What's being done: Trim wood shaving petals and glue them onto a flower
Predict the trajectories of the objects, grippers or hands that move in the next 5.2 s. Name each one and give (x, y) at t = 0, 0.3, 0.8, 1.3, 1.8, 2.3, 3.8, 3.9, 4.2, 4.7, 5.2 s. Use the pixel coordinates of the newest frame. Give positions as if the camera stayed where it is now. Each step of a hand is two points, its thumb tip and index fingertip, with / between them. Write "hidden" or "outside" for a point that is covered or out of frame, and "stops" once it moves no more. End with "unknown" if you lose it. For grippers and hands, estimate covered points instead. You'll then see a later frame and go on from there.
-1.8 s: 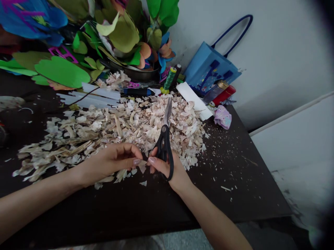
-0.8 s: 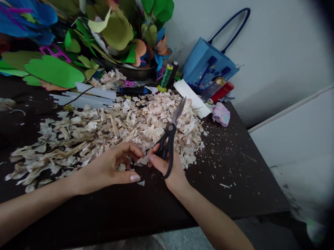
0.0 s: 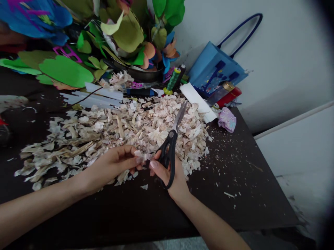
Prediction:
black-handled scissors: (172, 139) (151, 153) (143, 158) (145, 158) (144, 158) (144, 158) (147, 160) (147, 160) (146, 162) (145, 164) (147, 166)
wood shaving petal: (143, 157) (125, 132) (116, 123) (118, 127) (118, 127) (118, 128) (116, 128) (116, 129) (115, 131) (111, 136) (110, 139)
left hand: (147, 159)/(141, 164) (129, 132)/(126, 137) (118, 123)/(117, 130) (122, 126)/(119, 132) (122, 127)/(121, 132) (122, 127)/(120, 133) (123, 131)/(121, 134) (123, 133)/(122, 135) (121, 137)/(122, 136) (116, 141)/(118, 141) (114, 146)/(115, 145)
right hand: (151, 162)/(155, 160) (141, 176)/(152, 175) (138, 183)/(151, 179) (140, 180)/(150, 180) (138, 179)/(150, 181) (138, 179)/(150, 181) (144, 184)/(155, 182) (143, 185)/(155, 183) (144, 184)/(155, 185) (146, 186)/(158, 186) (146, 195)/(157, 186)

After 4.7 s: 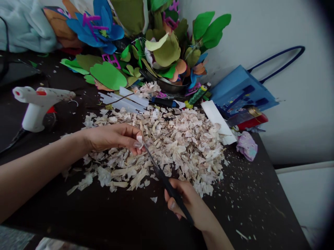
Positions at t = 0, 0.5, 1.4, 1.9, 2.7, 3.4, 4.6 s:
black-handled scissors: (161, 176) (161, 178) (161, 178) (169, 173) (164, 160) (189, 152) (159, 169)
wood shaving petal: (139, 142) (138, 145) (134, 150) (135, 154) (148, 196) (162, 175) (150, 135)
left hand: (143, 148)/(143, 148) (140, 153)/(141, 151) (137, 159)/(139, 157) (138, 163)/(140, 164) (145, 204)/(140, 205) (164, 180)/(156, 181) (153, 133)/(147, 137)
right hand: (163, 201)/(170, 202) (160, 210)/(169, 202) (162, 209)/(170, 206) (169, 196)/(172, 197) (147, 195)/(158, 186) (164, 172)/(170, 169) (154, 193)/(162, 198)

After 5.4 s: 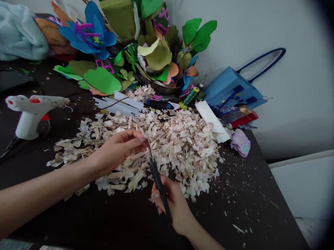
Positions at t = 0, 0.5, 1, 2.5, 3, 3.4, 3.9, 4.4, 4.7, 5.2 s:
wood shaving petal: (145, 138) (145, 139) (140, 141) (141, 144) (156, 153) (156, 159) (154, 150) (151, 148) stops
left hand: (147, 137)/(143, 142) (148, 139)/(144, 143) (145, 144)/(141, 144) (142, 144)/(144, 146) (145, 151)/(155, 158) (144, 159)/(159, 164) (153, 148)/(152, 154) (153, 148)/(149, 152) (153, 154)/(149, 156) (152, 152)/(147, 152)
right hand: (149, 190)/(157, 197) (154, 191)/(161, 197) (157, 195)/(166, 200) (164, 181)/(166, 177) (163, 170)/(158, 173) (153, 164)/(156, 164) (157, 150)/(159, 154) (152, 150)/(154, 154) (152, 147)/(153, 152) (149, 143)/(152, 149)

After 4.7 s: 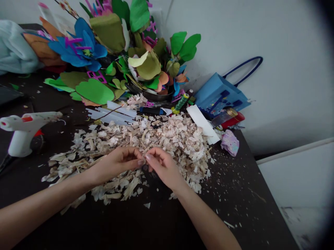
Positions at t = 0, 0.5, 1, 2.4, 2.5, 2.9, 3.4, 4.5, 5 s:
wood shaving petal: (144, 158) (142, 156) (138, 163) (120, 154) (120, 152) (114, 147) (110, 127) (109, 129) (109, 129)
white hot glue gun: (27, 126) (27, 126) (27, 126) (27, 126) (27, 126) (31, 126) (44, 137) hidden (56, 141)
left hand: (145, 163)/(142, 164) (144, 161)/(140, 161) (136, 169)/(133, 170) (82, 152)/(81, 149) (24, 143)/(18, 138) (38, 137)/(23, 143) (49, 150)/(59, 147) unknown
right hand: (145, 157)/(146, 161) (141, 153)/(145, 158) (139, 168)/(143, 170) (116, 154)/(123, 157) (116, 153)/(124, 155) (110, 147)/(118, 149) (108, 128)/(113, 131) stops

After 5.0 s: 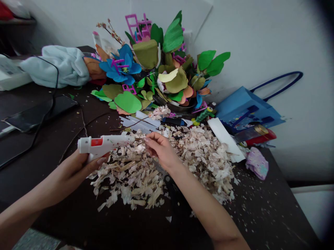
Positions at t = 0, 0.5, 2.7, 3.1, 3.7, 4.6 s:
wood shaving petal: (144, 140) (144, 140) (167, 149) (194, 145) (208, 130) (168, 128)
white hot glue gun: (101, 145) (102, 145) (78, 127) stops
wood shaving flower on a twig stem: (161, 112) (161, 112) (161, 112) (161, 112) (161, 112) (175, 122)
left hand: (101, 162)/(105, 156) (102, 161)/(104, 157) (83, 138)/(73, 138) (93, 130)/(80, 110) (147, 119)/(147, 119) (153, 131)/(153, 135)
right hand: (143, 138)/(147, 142) (144, 139)/(147, 143) (167, 149)/(170, 152) (195, 144)/(197, 148) (209, 131)/(211, 135) (171, 132)/(171, 137)

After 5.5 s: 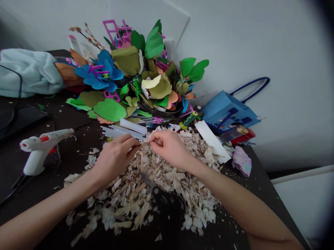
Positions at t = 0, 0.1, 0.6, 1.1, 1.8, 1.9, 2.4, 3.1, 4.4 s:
left hand: (138, 146)/(138, 148) (138, 145)/(139, 149) (137, 145)/(137, 149) (136, 146)/(137, 149) (135, 144)/(135, 148) (135, 144)/(134, 148) (134, 145)/(133, 148) (134, 145)/(133, 149) (130, 143)/(128, 147)
right hand: (153, 144)/(152, 150) (153, 144)/(151, 150) (152, 145)/(148, 149) (150, 146)/(147, 149) (149, 140)/(146, 143) (149, 140)/(146, 143) (149, 142)/(146, 145) (146, 142)/(142, 145) (141, 144)/(139, 143)

